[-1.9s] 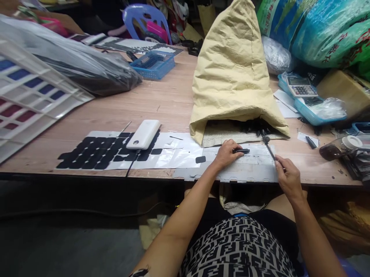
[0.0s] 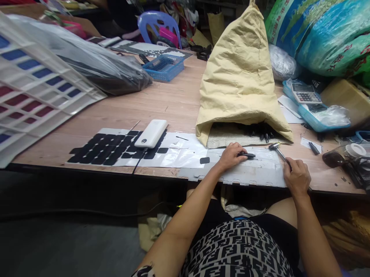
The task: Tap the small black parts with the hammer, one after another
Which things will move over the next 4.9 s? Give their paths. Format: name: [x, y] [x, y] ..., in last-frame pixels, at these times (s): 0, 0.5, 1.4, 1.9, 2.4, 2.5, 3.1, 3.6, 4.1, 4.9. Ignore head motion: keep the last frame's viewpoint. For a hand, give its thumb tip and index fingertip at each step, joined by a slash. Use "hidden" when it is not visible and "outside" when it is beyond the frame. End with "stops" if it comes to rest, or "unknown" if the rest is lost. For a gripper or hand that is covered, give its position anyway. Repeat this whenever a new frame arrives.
small metal hammer: [283, 157] [282, 159] [282, 158] [283, 158] [282, 157] [283, 158] [258, 161] [269, 159] [287, 156] [288, 157]
small black part: hidden hidden hidden hidden [247, 153] [248, 153] [245, 152] [249, 152] [252, 165] hidden
left hand: [245, 158]/[246, 155] [250, 201]/[253, 195] [221, 129]/[217, 130] [218, 135]/[218, 131] [246, 157]/[250, 148] [246, 156]/[249, 147] [245, 156]/[246, 137] [246, 156]/[248, 140] [247, 168]/[255, 158] [232, 130]/[229, 132]
right hand: [287, 164]/[286, 159] [286, 165]/[286, 159] [287, 164]/[286, 159] [287, 164]/[287, 159] [287, 164]/[286, 158] [287, 164]/[285, 158] [263, 167]/[258, 161] [274, 165]/[271, 160] [292, 162]/[291, 157] [292, 163]/[291, 158]

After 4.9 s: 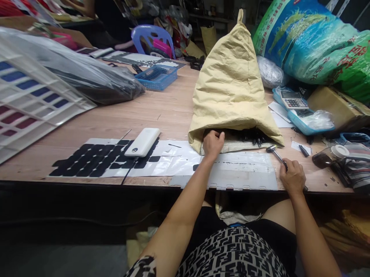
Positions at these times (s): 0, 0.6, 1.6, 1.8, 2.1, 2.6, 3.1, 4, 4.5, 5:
small metal hammer: [280, 159] [280, 159] [254, 162] [251, 165] [256, 164] [278, 160] [282, 161] stops
small black part: hidden [243, 157] [240, 155] [241, 155] [240, 155] [242, 155] [248, 175] hidden hidden hidden
left hand: [224, 136]/[222, 138] [241, 159]/[240, 157] [239, 158]/[241, 155] [239, 157]/[241, 156] [239, 157]/[241, 155] [239, 157]/[240, 156] [244, 176]/[245, 173] [240, 137]/[238, 137] [236, 158]/[237, 155] [237, 160]/[238, 154]
right hand: [284, 165]/[283, 160] [284, 165]/[283, 160] [259, 169]/[254, 162] [257, 170]/[253, 164] [261, 171]/[256, 164] [283, 165]/[281, 160] [286, 166]/[285, 161] stops

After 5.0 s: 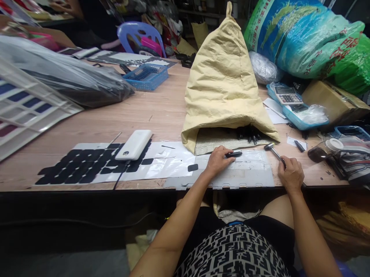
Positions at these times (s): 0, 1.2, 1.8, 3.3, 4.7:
small metal hammer: [278, 157] [277, 157] [250, 162] [274, 156] [275, 156]
small black part: [234, 155] [236, 156] [236, 155] [236, 168] hidden
left hand: [233, 158]/[234, 152] [237, 158]/[236, 156] [236, 158]/[237, 155] [236, 173]/[238, 169] [237, 159]/[236, 156]
right hand: [282, 162]/[282, 157] [279, 162]/[278, 159] [254, 167]/[251, 164] [278, 162]/[278, 158] [278, 161]/[278, 157]

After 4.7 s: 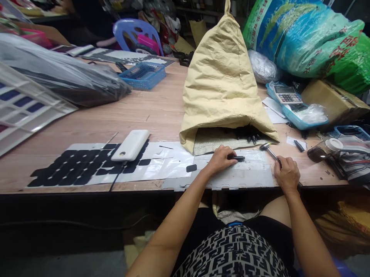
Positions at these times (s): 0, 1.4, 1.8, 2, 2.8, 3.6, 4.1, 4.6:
small metal hammer: [274, 156] [254, 164] [277, 155] [279, 155] [278, 156] [278, 156] [265, 155] [250, 163]
left hand: [236, 159]/[235, 156] [237, 159]/[236, 156] [237, 160]/[236, 156] [237, 161]/[236, 157] [245, 203]/[243, 191] [234, 153]/[233, 152] [236, 158]/[237, 156] [237, 158]/[238, 156]
right hand: [277, 161]/[277, 157] [259, 168]/[255, 164] [281, 161]/[279, 157] [283, 160]/[281, 156] [282, 161]/[281, 157] [282, 161]/[281, 157] [271, 162]/[267, 156] [256, 168]/[250, 162]

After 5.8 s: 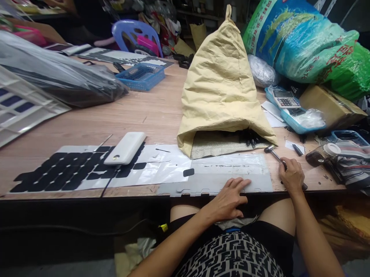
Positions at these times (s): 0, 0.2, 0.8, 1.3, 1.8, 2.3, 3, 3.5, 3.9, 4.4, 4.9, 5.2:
small metal hammer: [279, 158] [279, 159] [279, 159] [279, 159] [279, 158] [279, 159] [252, 166] [252, 167] [275, 159] [281, 158] stops
small black part: hidden hidden [241, 143] [240, 159] [239, 158] [239, 158] [238, 158] [238, 158] [240, 158] [241, 168] hidden hidden
left hand: [244, 214]/[246, 205] [249, 172]/[248, 167] [240, 148]/[239, 146] [238, 162]/[238, 158] [238, 163]/[238, 158] [237, 162]/[237, 159] [238, 161]/[238, 158] [238, 161]/[238, 158] [237, 161]/[238, 158] [239, 173]/[239, 169] [246, 202]/[243, 194] [248, 145]/[245, 146]
right hand: [283, 163]/[281, 159] [283, 163]/[281, 159] [283, 164]/[282, 159] [283, 163]/[282, 159] [283, 163]/[282, 159] [283, 163]/[282, 159] [258, 171]/[253, 166] [257, 172]/[253, 167] [280, 165]/[277, 160] [285, 163]/[284, 157] stops

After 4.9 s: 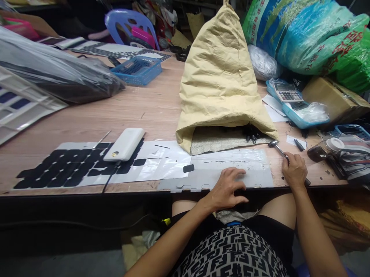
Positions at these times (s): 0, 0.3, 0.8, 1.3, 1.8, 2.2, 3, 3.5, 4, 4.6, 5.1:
small metal hammer: [283, 154] [283, 154] [283, 154] [283, 155] [283, 154] [252, 161] [267, 158] [281, 155] stops
small black part: hidden hidden [238, 146] [237, 149] [239, 155] [239, 155] [240, 155] [241, 158] [244, 201] hidden hidden
left hand: [247, 197]/[244, 189] [248, 141]/[246, 142] [235, 149]/[236, 148] [235, 152]/[237, 148] [238, 158]/[240, 154] [237, 159]/[239, 145] [238, 158]/[241, 154] [239, 161]/[240, 157] [239, 201]/[243, 198] [250, 138]/[248, 140] [238, 155]/[237, 152]
right hand: [286, 158]/[285, 153] [286, 159]/[285, 153] [286, 159]/[285, 153] [286, 158]/[285, 153] [286, 159]/[284, 153] [258, 167]/[253, 162] [272, 163]/[268, 158] [285, 159]/[283, 154] stops

